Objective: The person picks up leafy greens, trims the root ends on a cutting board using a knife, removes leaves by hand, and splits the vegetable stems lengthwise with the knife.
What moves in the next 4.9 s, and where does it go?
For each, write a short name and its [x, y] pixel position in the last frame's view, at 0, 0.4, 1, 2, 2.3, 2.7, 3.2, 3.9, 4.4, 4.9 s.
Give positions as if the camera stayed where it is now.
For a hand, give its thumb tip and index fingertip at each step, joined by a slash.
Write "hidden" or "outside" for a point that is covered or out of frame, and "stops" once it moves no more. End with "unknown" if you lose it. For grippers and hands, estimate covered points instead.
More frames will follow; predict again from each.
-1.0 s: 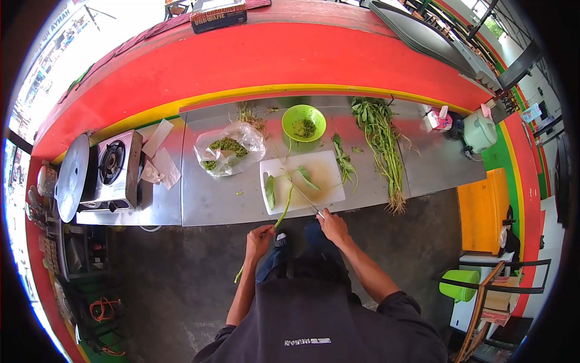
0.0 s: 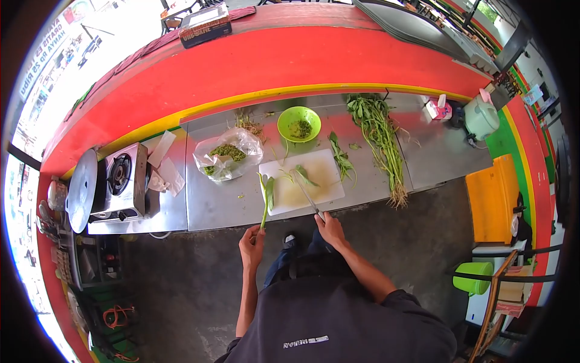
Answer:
large kitchen knife: [309, 199] [309, 189] [355, 177] [338, 169] [345, 161] [358, 155] [365, 168] [340, 171] [342, 176] [344, 163]
long green vegetable stem: [264, 220] [278, 211] [311, 198] [286, 167] [309, 182] [330, 209] [346, 196] [328, 193] [336, 190] [340, 186]
long pointed green leaf: [269, 192] [276, 185] [314, 162] stops
green leaf with thin stalk: [304, 174] [309, 172] [357, 161] hidden hidden hidden hidden hidden hidden hidden
left hand: [263, 230]/[261, 228] [276, 222]/[274, 219] [307, 212]/[306, 209] [290, 168]/[287, 162] [331, 197]/[324, 176] [346, 206]/[349, 198] [353, 194]/[357, 191] [333, 190]/[336, 190] [336, 184]/[342, 183] [344, 184]/[345, 186]
right hand: [316, 217]/[323, 215] [318, 206]/[324, 207] [358, 195]/[358, 197] [343, 203]/[344, 201] [346, 197]/[348, 196] [359, 201]/[356, 196] [371, 214]/[369, 202] [351, 214]/[347, 203] [358, 216]/[353, 206] [361, 207]/[356, 200]

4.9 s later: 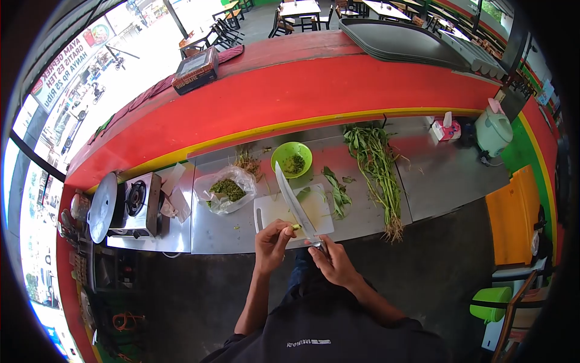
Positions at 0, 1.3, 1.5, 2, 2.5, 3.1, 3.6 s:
large kitchen knife: [296, 208] [278, 228] [280, 234] [292, 236] [286, 229] [289, 222] [297, 232]
long green vegetable stem: [288, 231] [261, 238] [259, 238] [275, 245] [267, 234] [276, 232] [277, 247]
left hand: [290, 229]/[295, 230] [265, 238]/[271, 235] [260, 236]/[268, 240] [278, 244]/[283, 243] [267, 233]/[271, 232] [276, 232]/[281, 232] [279, 235]/[285, 234]
right hand: [311, 251]/[308, 243] [295, 265]/[291, 260] [297, 272]/[294, 267] [305, 276]/[302, 271] [301, 268]/[298, 263] [302, 264]/[299, 259] [308, 270]/[306, 264]

